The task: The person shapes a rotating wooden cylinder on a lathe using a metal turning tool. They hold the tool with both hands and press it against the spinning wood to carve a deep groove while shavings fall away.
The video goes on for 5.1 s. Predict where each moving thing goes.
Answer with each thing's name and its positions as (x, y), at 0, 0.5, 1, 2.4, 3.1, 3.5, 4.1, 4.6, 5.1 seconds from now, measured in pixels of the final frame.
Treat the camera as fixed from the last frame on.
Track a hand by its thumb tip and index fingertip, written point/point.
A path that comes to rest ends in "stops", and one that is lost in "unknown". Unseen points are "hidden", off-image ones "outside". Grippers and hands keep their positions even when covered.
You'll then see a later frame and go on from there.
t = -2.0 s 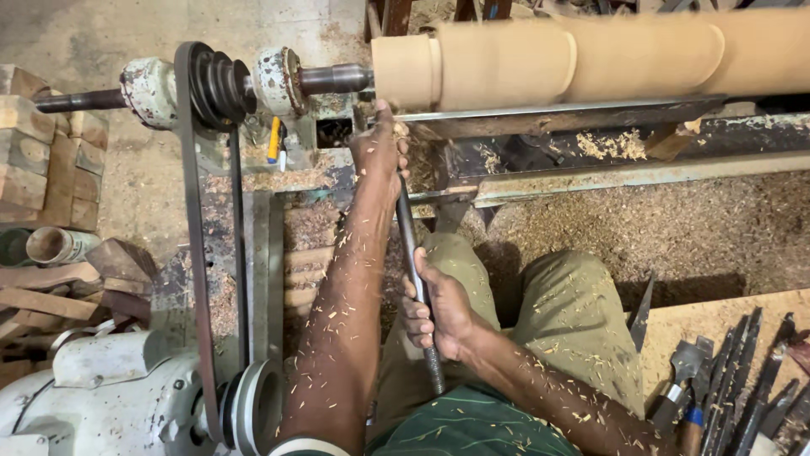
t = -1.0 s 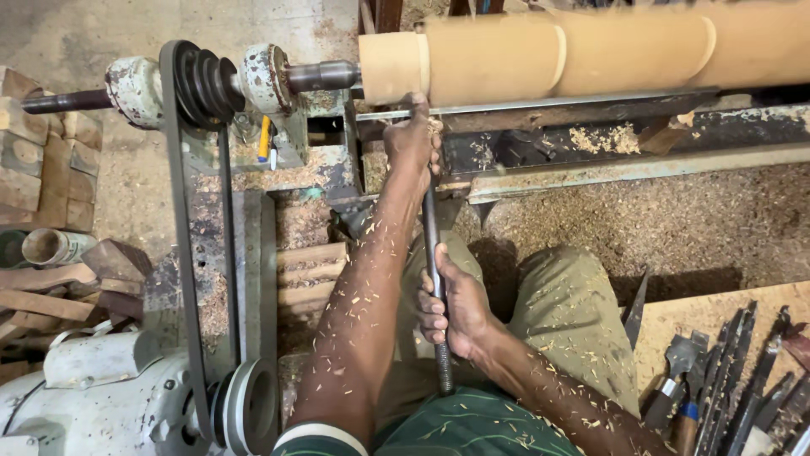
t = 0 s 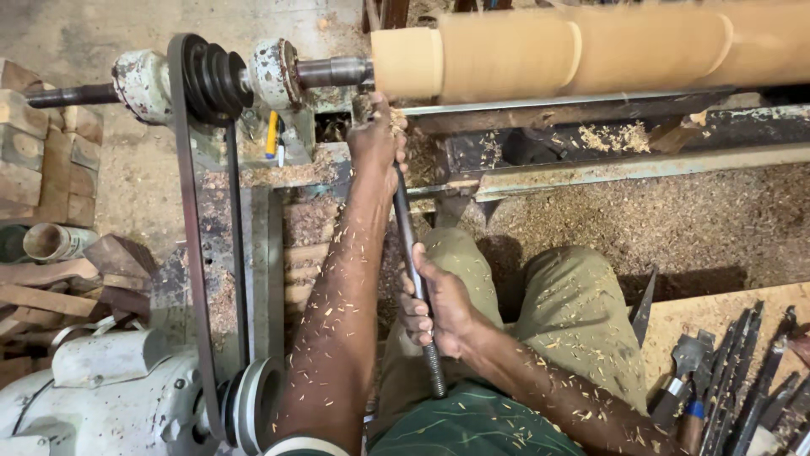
long metal turning tool: (408, 242) (414, 246) (433, 246) (438, 246) (403, 244) (405, 246) (420, 245) (443, 242) (450, 242)
left hand: (381, 94)/(399, 125) (400, 96)/(395, 125) (417, 92)/(429, 126) (417, 95)/(437, 123) (378, 93)/(400, 126) (388, 92)/(408, 125) (404, 93)/(420, 120) (425, 90)/(445, 120) (439, 88)/(456, 123)
right hand: (422, 244)/(413, 288) (429, 244)/(416, 288) (448, 241)/(435, 286) (449, 240)/(440, 285) (415, 245)/(404, 290) (416, 245)/(404, 290) (433, 242)/(419, 287) (457, 239)/(446, 285) (465, 242)/(452, 285)

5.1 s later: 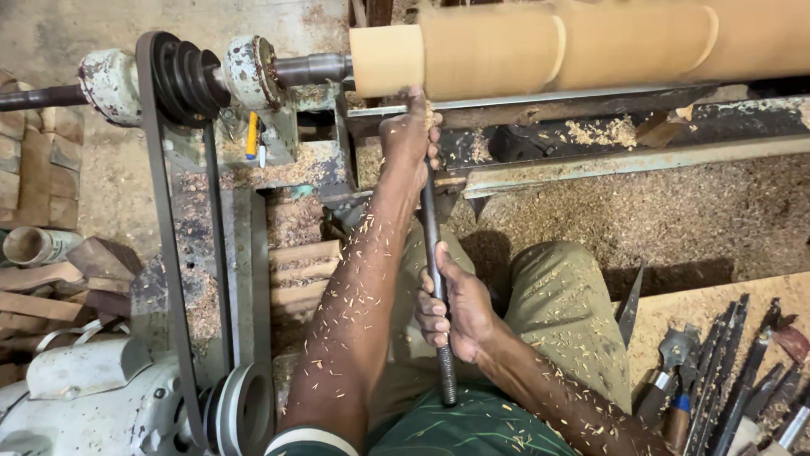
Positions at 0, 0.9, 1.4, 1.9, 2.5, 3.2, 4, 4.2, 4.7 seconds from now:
long metal turning tool: (432, 243) (413, 245) (389, 247) (457, 249) (587, 244) (598, 236) (619, 229) (624, 229) (648, 226)
left hand: (418, 85)/(437, 121) (389, 90)/(414, 121) (358, 96)/(385, 126) (381, 127)/(419, 145) (579, 104)/(587, 131) (601, 93)/(594, 134) (624, 89)/(624, 122) (634, 89)/(631, 130) (659, 88)/(655, 128)
right hand: (446, 244)/(433, 288) (424, 242)/(414, 287) (397, 246)/(387, 292) (505, 324)/(497, 277) (611, 298)/(600, 266) (601, 294)/(597, 264) (618, 291)/(627, 256) (621, 292)/(630, 258) (650, 287)/(654, 254)

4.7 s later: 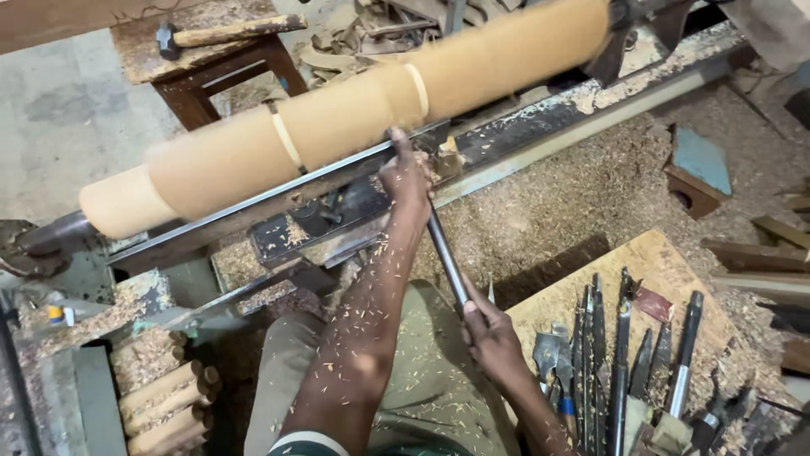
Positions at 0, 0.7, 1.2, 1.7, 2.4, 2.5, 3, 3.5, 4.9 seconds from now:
long metal turning tool: (444, 253) (463, 247) (468, 239) (451, 249) (417, 267) (421, 264) (446, 250) (467, 239) (426, 257)
left hand: (399, 130)/(419, 163) (419, 121)/(443, 150) (426, 116)/(451, 147) (383, 136)/(409, 159) (349, 145)/(379, 173) (358, 143)/(386, 170) (392, 129)/(419, 159) (419, 118)/(444, 150) (371, 135)/(395, 166)
right hand: (465, 312)/(465, 276) (483, 305)/(484, 268) (489, 293)/(490, 263) (481, 304)/(474, 264) (444, 329)/(442, 288) (447, 326)/(446, 286) (468, 308)/(468, 274) (488, 301)/(488, 264) (450, 319)/(450, 283)

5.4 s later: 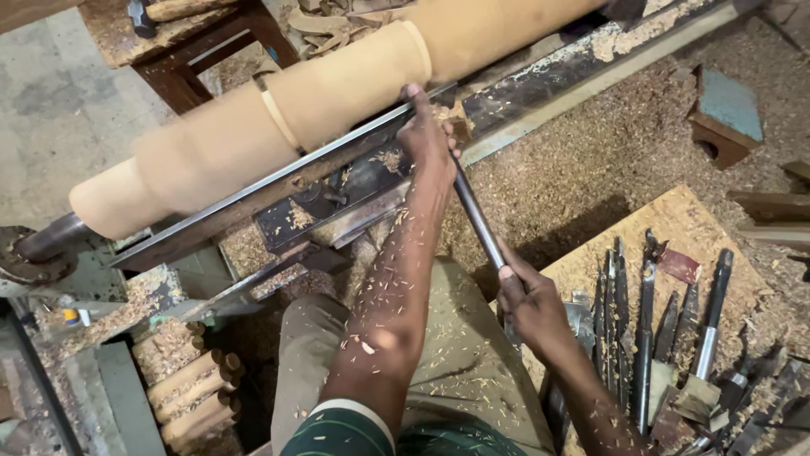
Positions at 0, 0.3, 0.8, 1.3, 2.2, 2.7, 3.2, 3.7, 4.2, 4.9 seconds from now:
long metal turning tool: (476, 215) (487, 207) (468, 214) (444, 235) (476, 212) (494, 201) (490, 206) (447, 235) (437, 235) (468, 214)
left hand: (413, 85)/(443, 118) (425, 75)/(458, 108) (392, 94)/(422, 123) (352, 116)/(389, 139) (405, 86)/(433, 119) (427, 73)/(462, 103) (406, 84)/(438, 114) (359, 113)/(392, 133) (356, 111)/(391, 132) (396, 84)/(427, 113)
right hand: (502, 283)/(501, 244) (509, 271)/(509, 233) (503, 280)/(498, 239) (483, 295)/(473, 256) (508, 279)/(504, 239) (524, 265)/(519, 226) (528, 270)/(522, 233) (480, 293)/(471, 251) (470, 302)/(464, 264) (499, 283)/(496, 245)

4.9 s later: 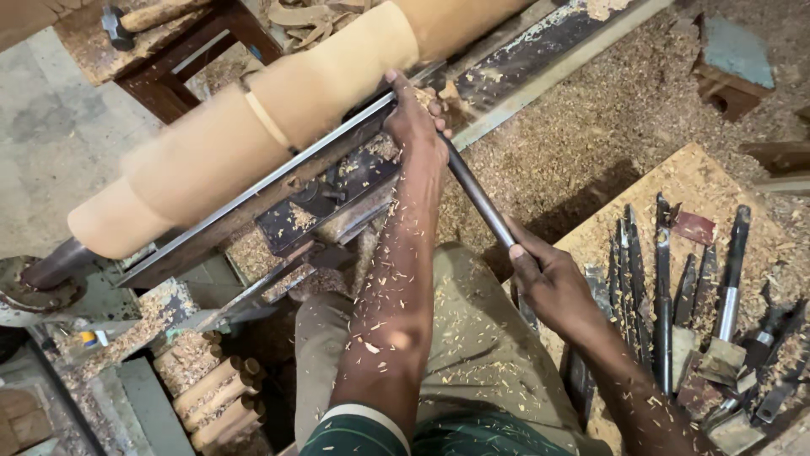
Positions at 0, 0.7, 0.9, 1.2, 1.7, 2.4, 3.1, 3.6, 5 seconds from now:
long metal turning tool: (476, 194) (492, 181) (491, 179) (479, 192) (411, 249) (405, 250) (425, 235) stops
left hand: (389, 67)/(424, 94) (420, 48)/(455, 79) (407, 57)/(446, 82) (384, 76)/(420, 99) (316, 140)/(359, 159) (301, 142)/(347, 161) (337, 114)/(370, 142) (306, 135)/(347, 154) (320, 123)/(357, 145)
right hand: (514, 261)/(508, 222) (522, 247)/(518, 205) (535, 244)/(526, 205) (524, 255)/(507, 212) (450, 304)/(442, 265) (451, 308)/(440, 266) (466, 299)/(461, 257) (462, 297)/(449, 254) (459, 296)/(450, 254)

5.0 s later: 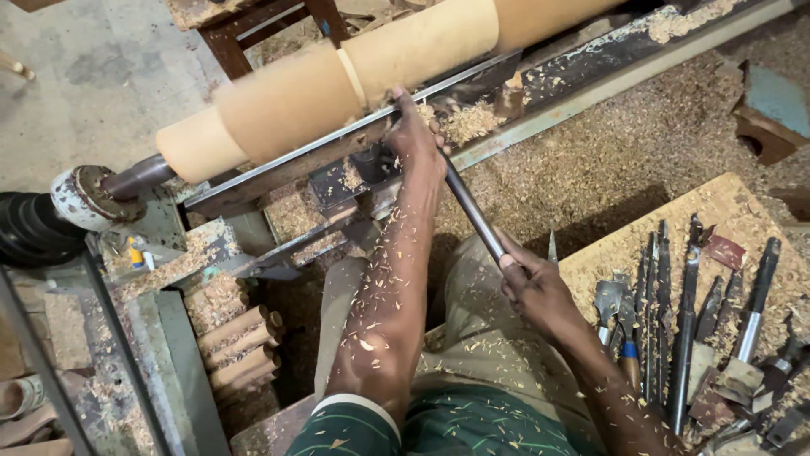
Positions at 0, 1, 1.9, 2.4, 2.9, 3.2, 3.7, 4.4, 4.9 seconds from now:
long metal turning tool: (471, 210) (456, 214) (457, 220) (442, 232) (429, 239) (423, 240) (415, 241) (430, 235) (424, 238)
left hand: (396, 88)/(424, 115) (395, 84)/(421, 117) (407, 81)/(436, 108) (389, 96)/(413, 114) (380, 101)/(405, 112) (377, 98)/(402, 119) (377, 99)/(396, 120) (392, 95)/(412, 114) (385, 102)/(399, 120)
right hand: (501, 266)/(497, 227) (481, 281)/(480, 239) (472, 270)/(470, 235) (453, 280)/(452, 240) (439, 291)/(438, 248) (429, 292)/(428, 251) (421, 295)/(423, 252) (440, 283)/(433, 248) (436, 290)/(435, 249)

